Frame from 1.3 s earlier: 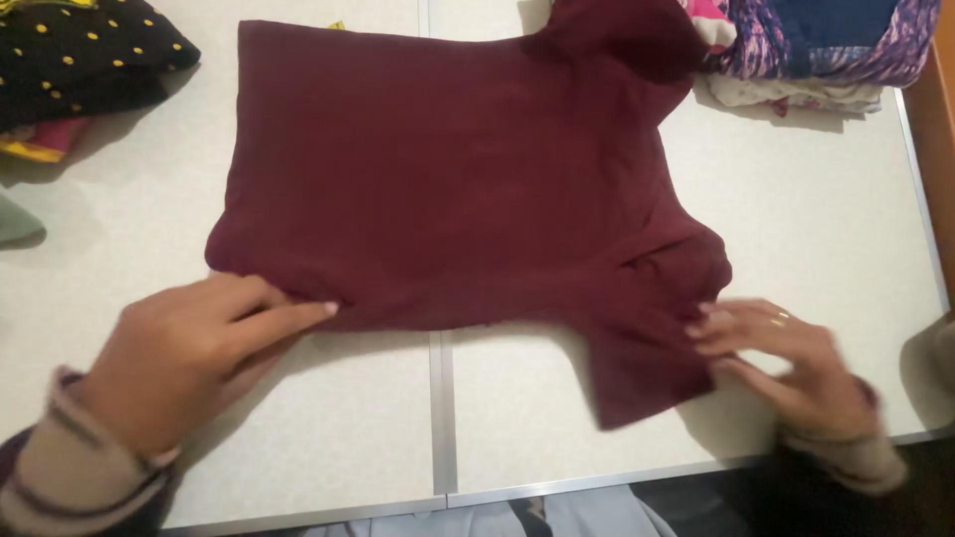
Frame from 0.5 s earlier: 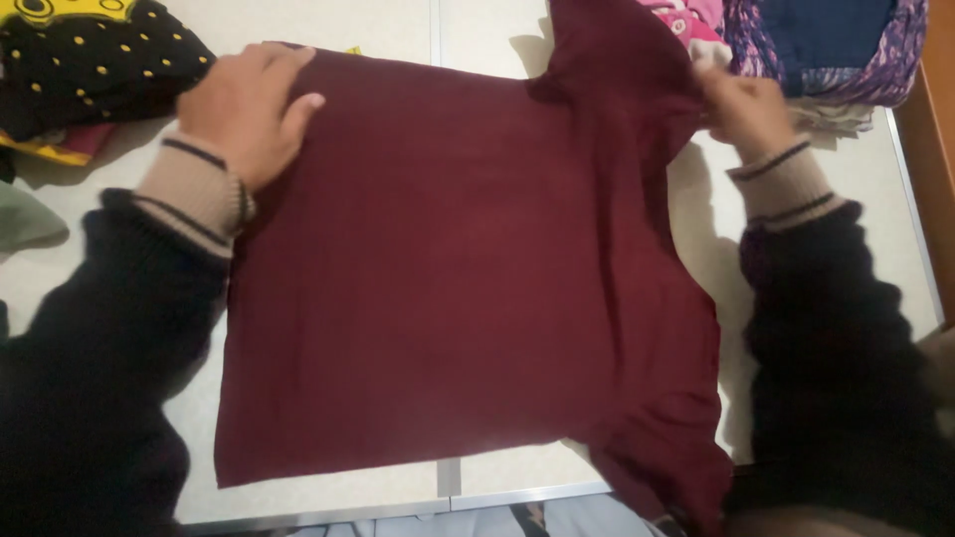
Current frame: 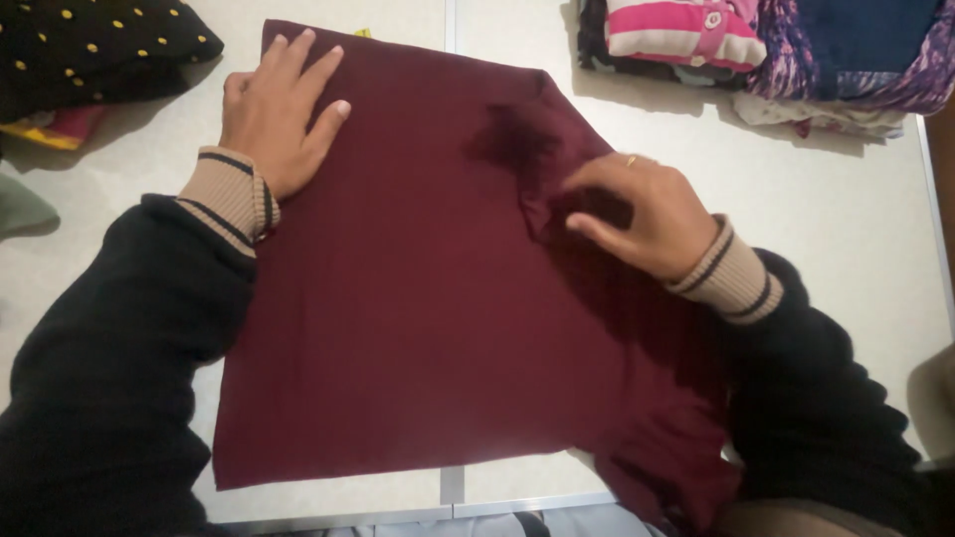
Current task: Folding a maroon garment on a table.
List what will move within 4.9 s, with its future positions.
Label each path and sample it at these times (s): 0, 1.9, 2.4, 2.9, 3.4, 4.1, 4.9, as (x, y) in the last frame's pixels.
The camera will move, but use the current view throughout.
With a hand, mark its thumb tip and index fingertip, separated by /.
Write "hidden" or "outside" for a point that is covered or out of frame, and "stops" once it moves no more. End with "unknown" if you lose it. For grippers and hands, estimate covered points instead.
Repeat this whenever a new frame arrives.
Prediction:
maroon short-sleeved shirt: (472, 268) (480, 202) (482, 203) (479, 208) (502, 234) stops
left hand: (338, 109)/(328, 51) (302, 17)/(287, 2) (302, 17)/outside (314, 17)/outside (361, 349)/(360, 250) (397, 333)/(381, 230) (493, 208)/(483, 137)

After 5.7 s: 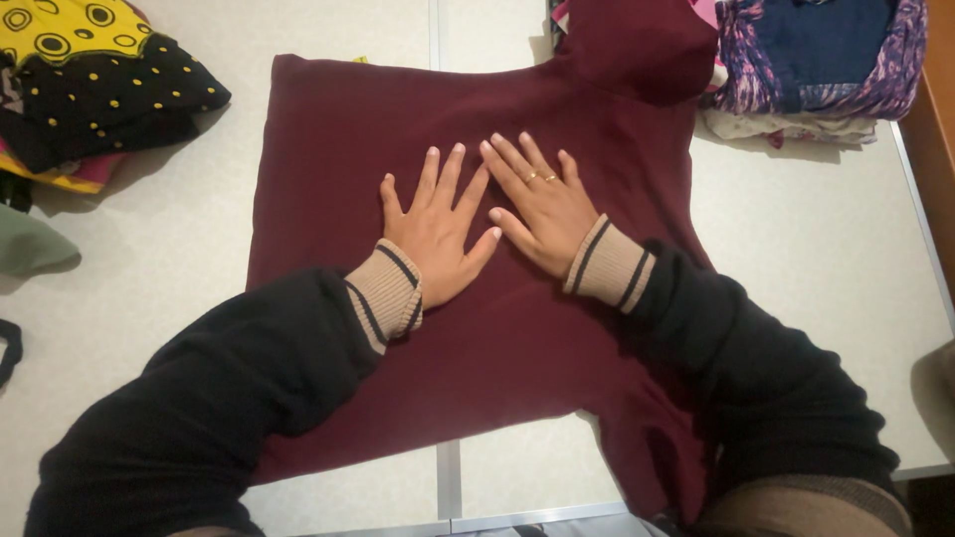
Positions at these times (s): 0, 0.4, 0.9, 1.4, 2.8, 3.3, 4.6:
left hand: (492, 234)/(479, 162) (491, 233)/(480, 163) (425, 153)/(408, 109) (480, 212)/(458, 131) (489, 253)/(464, 153) (489, 254)/(454, 144) (489, 253)/(454, 146)
right hand: (494, 212)/(489, 145) (492, 213)/(494, 143) (494, 214)/(495, 145) (495, 217)/(497, 147) (500, 206)/(496, 138) (503, 208)/(488, 150) (483, 233)/(470, 168)

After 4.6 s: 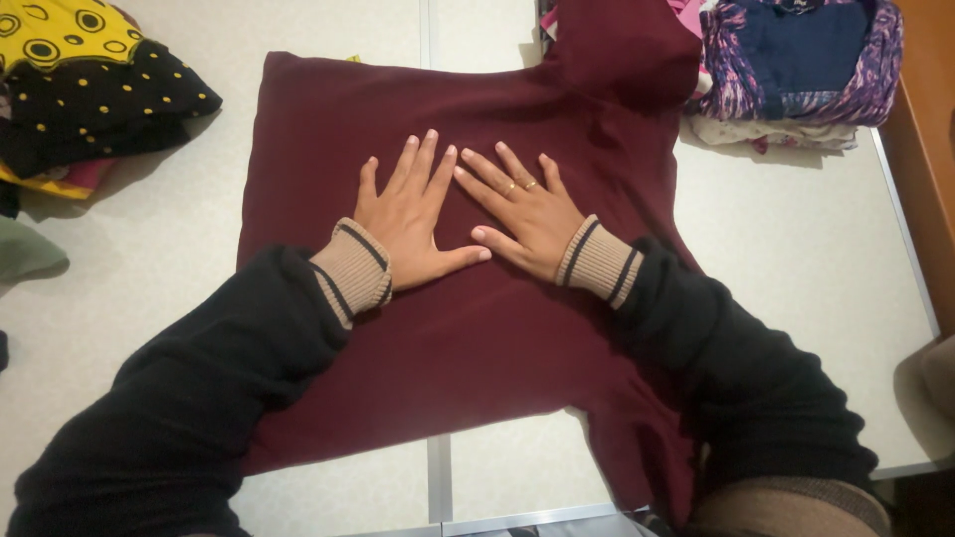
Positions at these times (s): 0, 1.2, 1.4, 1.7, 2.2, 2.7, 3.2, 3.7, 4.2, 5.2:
left hand: (482, 254)/(447, 148) (481, 250)/(470, 153) (482, 251)/(471, 158) (480, 249)/(467, 163) (481, 249)/(469, 160) (473, 233)/(447, 143) (383, 142)/(343, 73) (478, 265)/(450, 171) stops
right hand: (476, 234)/(462, 170) (484, 224)/(469, 168) (510, 182)/(505, 128) (485, 217)/(474, 150) (506, 186)/(506, 127) (484, 224)/(477, 151) (483, 224)/(476, 154) (478, 240)/(466, 161) (512, 181)/(510, 122) (498, 199)/(496, 132)

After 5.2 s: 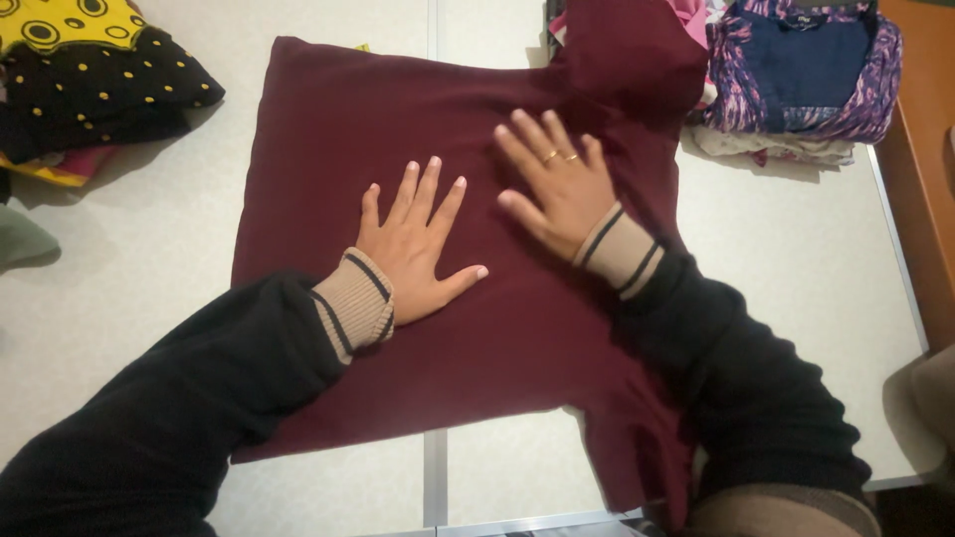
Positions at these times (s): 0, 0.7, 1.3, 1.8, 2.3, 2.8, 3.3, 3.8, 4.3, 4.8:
left hand: (477, 272)/(454, 179) (477, 272)/(454, 178) (478, 271)/(451, 178) (478, 271)/(447, 181) (479, 270)/(446, 183) (480, 266)/(446, 182) (476, 267)/(446, 184) (408, 177)/(389, 122) (342, 143)/(316, 86) (341, 143)/(318, 87)
right hand: (501, 202)/(501, 134) (513, 186)/(510, 125) (491, 217)/(474, 158) (473, 245)/(461, 174) (470, 251)/(457, 180) (469, 251)/(457, 178) (470, 251)/(457, 179) (470, 251)/(456, 184) stops

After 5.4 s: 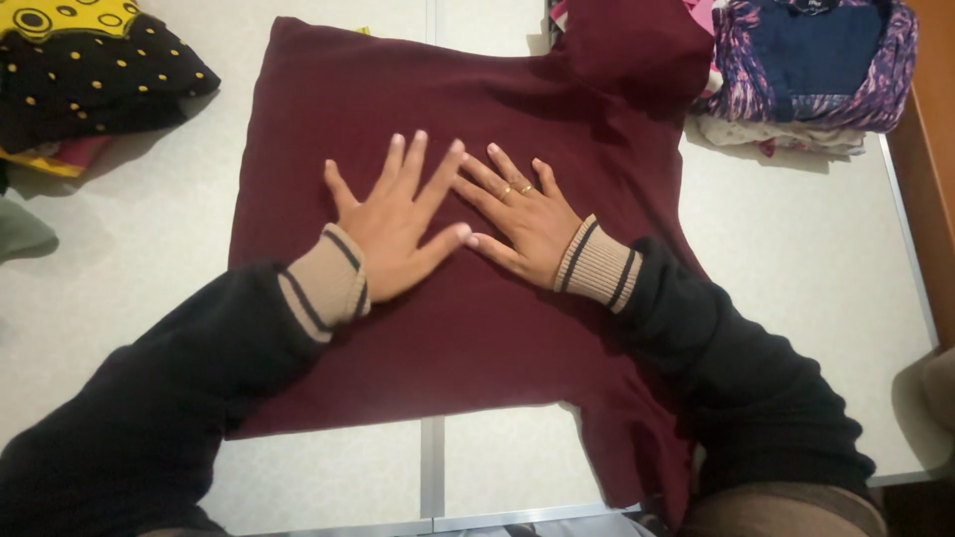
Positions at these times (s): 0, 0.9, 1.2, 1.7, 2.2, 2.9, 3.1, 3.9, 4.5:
left hand: (466, 227)/(449, 141) (456, 215)/(440, 138) (470, 249)/(471, 166) stops

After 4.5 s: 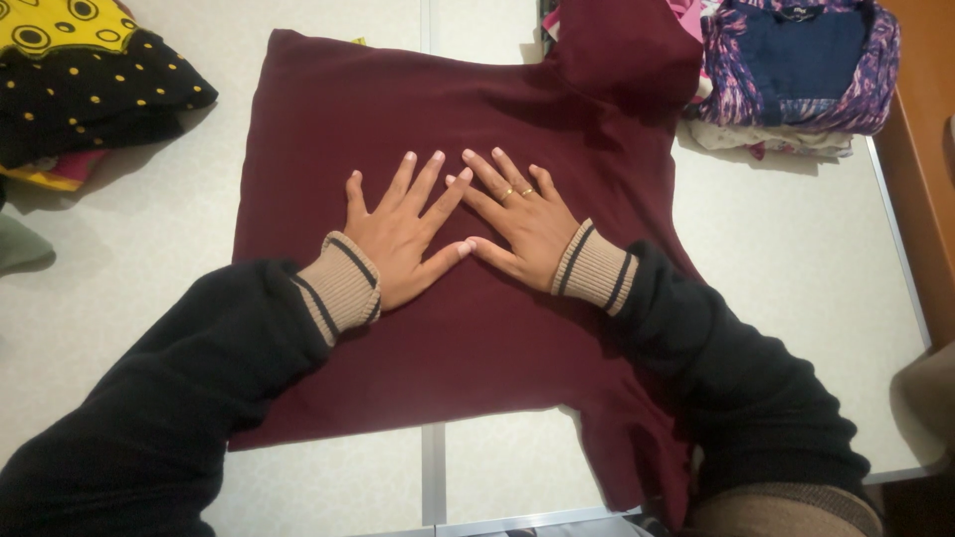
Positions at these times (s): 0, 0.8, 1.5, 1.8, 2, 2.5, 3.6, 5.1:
left hand: (465, 250)/(462, 173) (470, 256)/(462, 174) (328, 136)/(303, 74) (344, 264)/(318, 181) (332, 332)/(290, 239) (332, 329)/(276, 226) (358, 86)/(330, 36) (357, 84)/(330, 26)
right hand: (470, 248)/(463, 179) (472, 247)/(464, 179) (469, 245)/(451, 179) (517, 271)/(501, 200) (581, 275)/(578, 206) (617, 274)/(622, 212) (466, 172)/(460, 114) (466, 175)/(460, 116)

